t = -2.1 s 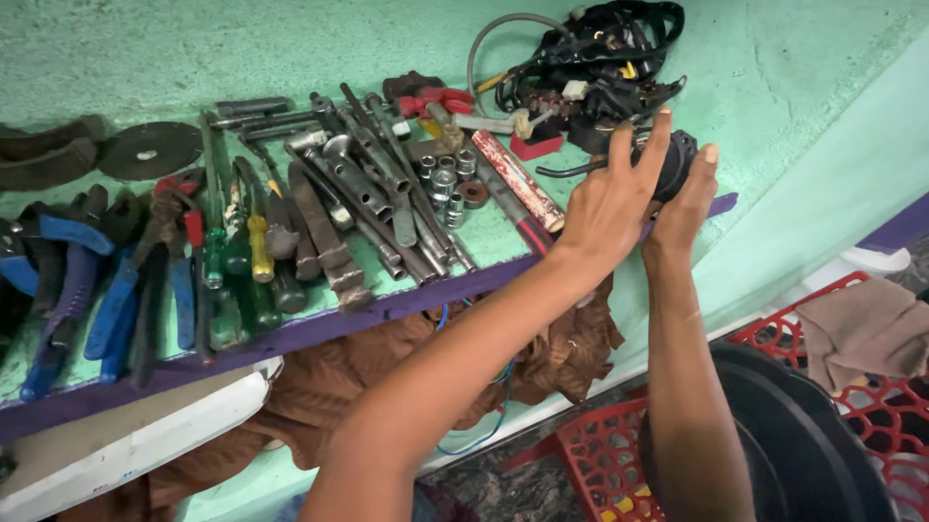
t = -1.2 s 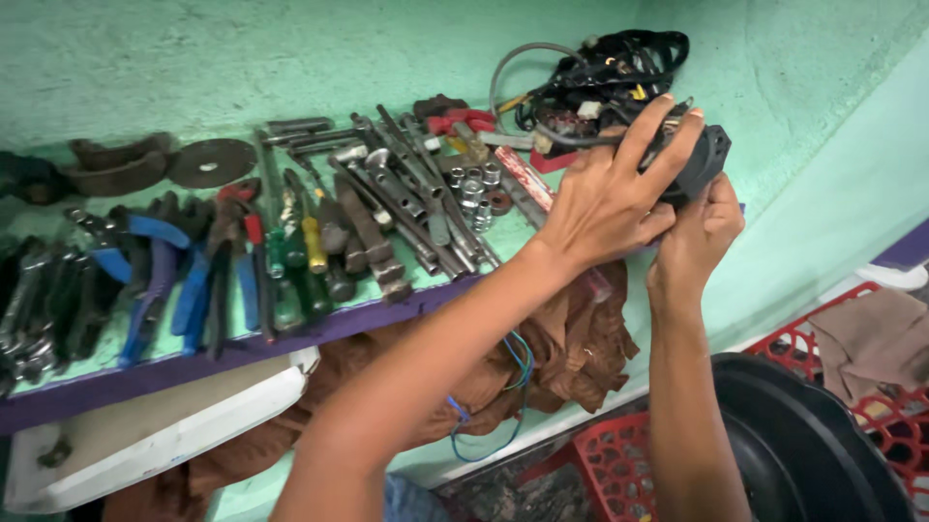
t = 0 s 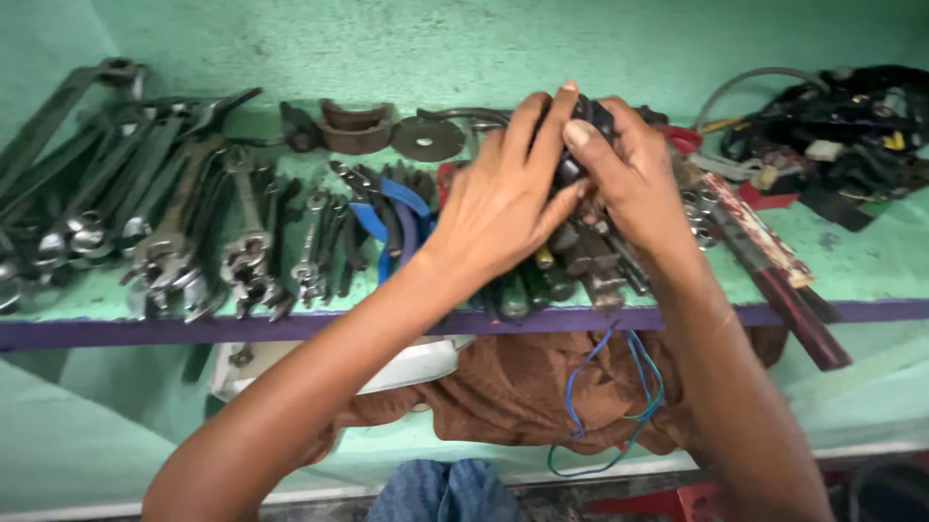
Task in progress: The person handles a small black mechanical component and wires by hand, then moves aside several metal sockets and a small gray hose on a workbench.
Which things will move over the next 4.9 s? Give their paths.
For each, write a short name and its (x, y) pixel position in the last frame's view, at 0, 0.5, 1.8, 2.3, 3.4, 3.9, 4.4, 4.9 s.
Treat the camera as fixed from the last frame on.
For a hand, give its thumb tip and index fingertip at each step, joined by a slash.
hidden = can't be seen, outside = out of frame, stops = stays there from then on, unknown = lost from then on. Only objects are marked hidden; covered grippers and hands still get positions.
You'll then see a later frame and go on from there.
small black component with cable: (585, 138) (444, 57) (402, 140) (399, 143) (401, 148) (379, 149) stops
left hand: (583, 188)/(569, 82) (350, 78)/(345, 53) (336, 141)/(339, 126) (342, 140)/(344, 129) (320, 147)/(363, 149) (303, 144)/(325, 152) (323, 139)/(321, 131) (493, 167)/(501, 165)
right hand: (574, 128)/(567, 126) (450, 55)/(451, 39) (419, 139)/(415, 119) (419, 158)/(411, 124) (434, 177)/(406, 134) (401, 176)/(378, 129) (414, 174)/(403, 130) (566, 173)/(557, 133)

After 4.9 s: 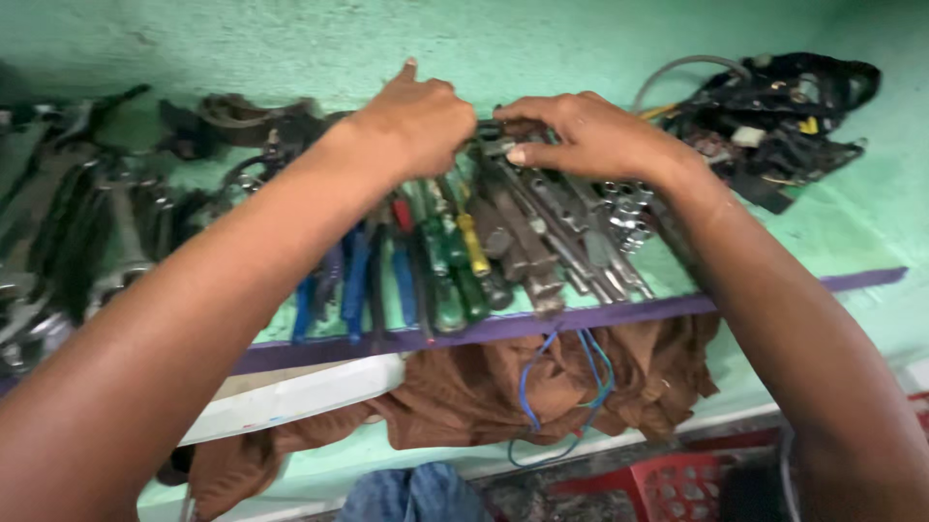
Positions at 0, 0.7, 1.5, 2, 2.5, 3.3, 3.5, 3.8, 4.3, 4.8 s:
tangled black wiring harness: (769, 113) (769, 113) (769, 113) (769, 113) (769, 113) (769, 113) (769, 113) (775, 133) stops
left hand: (432, 154)/(441, 152) (725, 253)/(717, 246) (793, 330)/(739, 277) (772, 339)/(732, 298) (753, 289)/(755, 286) (759, 285)/(751, 265) stops
right hand: (513, 161)/(501, 115) (766, 201)/(760, 181) (822, 221)/(828, 221) (778, 226)/(806, 214) (765, 218)/(811, 200) (760, 219)/(806, 190) (764, 219)/(804, 193) (770, 216)/(806, 194) (792, 206)/(809, 213) (763, 210)/(824, 208)

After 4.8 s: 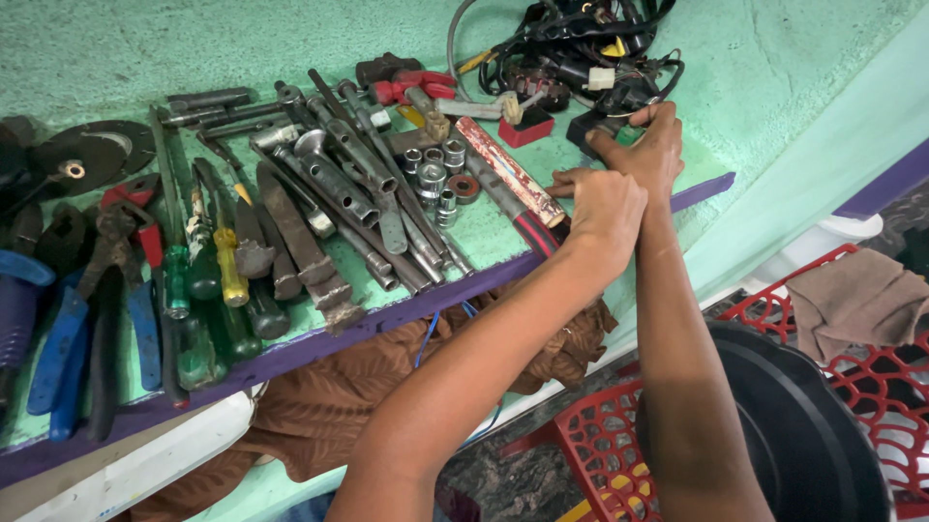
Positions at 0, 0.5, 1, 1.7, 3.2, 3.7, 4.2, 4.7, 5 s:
black box with green connector: (586, 133) (580, 136) (589, 148) (584, 154) (535, 148) (526, 144) stops
left hand: (598, 214)/(595, 199) (599, 208)/(592, 193) (604, 206)/(603, 203) (601, 176)/(598, 168) (596, 201)/(577, 157) (591, 194)/(574, 160) (583, 195)/(570, 153) (578, 198)/(564, 147) (577, 201)/(565, 147)
right hand: (591, 137)/(643, 120) (583, 146)/(629, 135) (603, 164)/(629, 141) (636, 182)/(611, 144) (588, 169)/(604, 166) (594, 179)/(595, 159) stops

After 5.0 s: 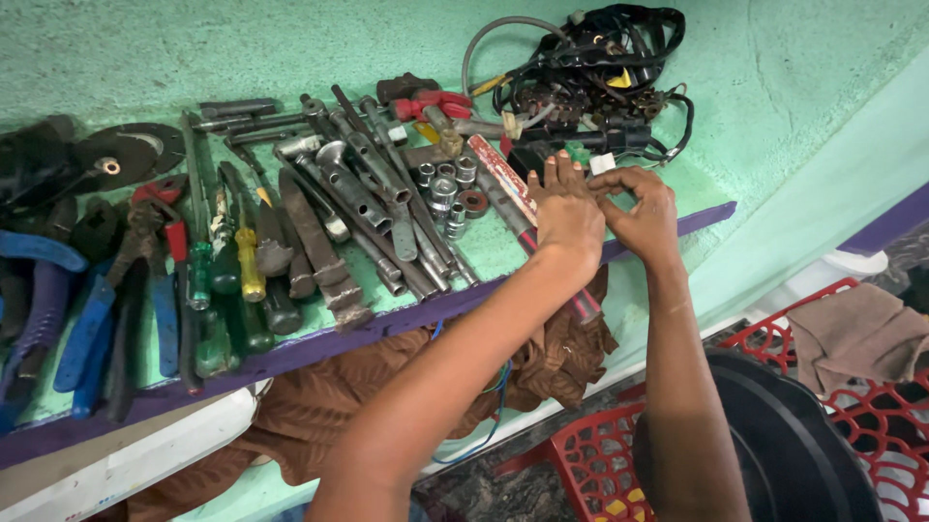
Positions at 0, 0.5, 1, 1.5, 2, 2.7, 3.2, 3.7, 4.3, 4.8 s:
left hand: (581, 218)/(572, 166) (592, 195)/(584, 160) (634, 315)/(598, 286) (625, 294)/(603, 287) (611, 285)/(588, 296) (601, 296)/(592, 268) (601, 313)/(576, 236) (577, 269)/(558, 219) stops
right hand: (600, 200)/(597, 183) (611, 189)/(614, 185) (610, 222)/(611, 212) (605, 228)/(590, 224) (633, 232)/(607, 214) (573, 246)/(559, 217) (611, 318)/(629, 250) (569, 358)/(590, 274) (557, 349)/(590, 273) (544, 353)/(567, 279)

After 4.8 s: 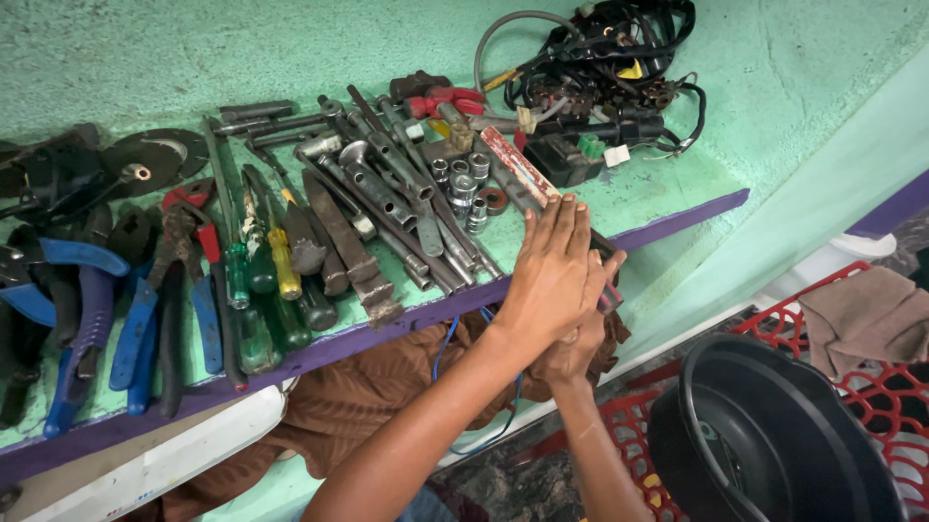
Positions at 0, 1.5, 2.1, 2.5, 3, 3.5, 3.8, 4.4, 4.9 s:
dark rusty metal block: (420, 86) (420, 86) (420, 86) (420, 86) (420, 86) (420, 86) (407, 76) (419, 86) (398, 59)
left hand: (596, 256)/(579, 207) (596, 255)/(580, 202) (597, 260)/(583, 206) (607, 272)/(599, 213) (549, 273)/(551, 214) (471, 218)/(428, 160) (488, 250)/(438, 176) (482, 282)/(443, 192) (480, 282)/(444, 193)
right hand: (571, 336)/(589, 265) (641, 248)/(669, 193) (617, 264)/(635, 215) (624, 274)/(613, 223) (564, 263)/(565, 195) (440, 126)/(448, 113) (415, 95)/(431, 79) (405, 98)/(456, 54) (388, 75)/(436, 24)

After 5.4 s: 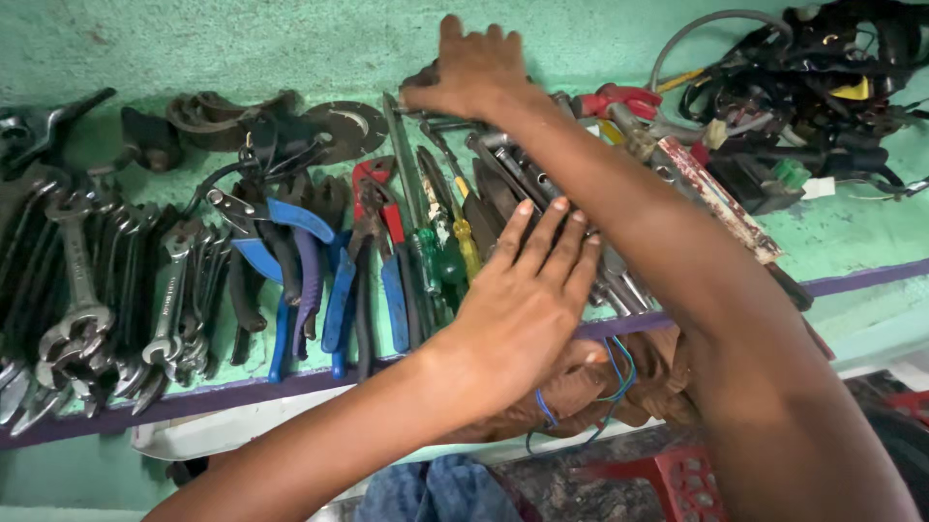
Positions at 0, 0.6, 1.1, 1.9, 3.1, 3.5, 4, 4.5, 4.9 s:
dark rusty metal block: (428, 80) (447, 113) stops
hammer with gray and red handle: (735, 270) (735, 270) (735, 270) (725, 276) (710, 270) stops
tool with worn red-and-white handle: (721, 203) (721, 203) (721, 203) (721, 203) (721, 203) (721, 203) (705, 212) (691, 210) (703, 209)
left hand: (594, 362)/(585, 235) (594, 364)/(602, 247) (633, 392)/(655, 282) (649, 374)/(668, 288) (650, 354)/(659, 286) (650, 352)/(660, 283) (656, 353)/(664, 284) (654, 354)/(663, 284) (645, 322)/(651, 296)
right hand: (406, 105)/(459, 29) (496, 96)/(519, 17) (778, 233)/(788, 202) (789, 313)/(758, 314) (750, 315)/(741, 305) (739, 314)/(744, 297) (759, 260)/(776, 238) (724, 258)/(738, 239) (731, 275)/(746, 247)

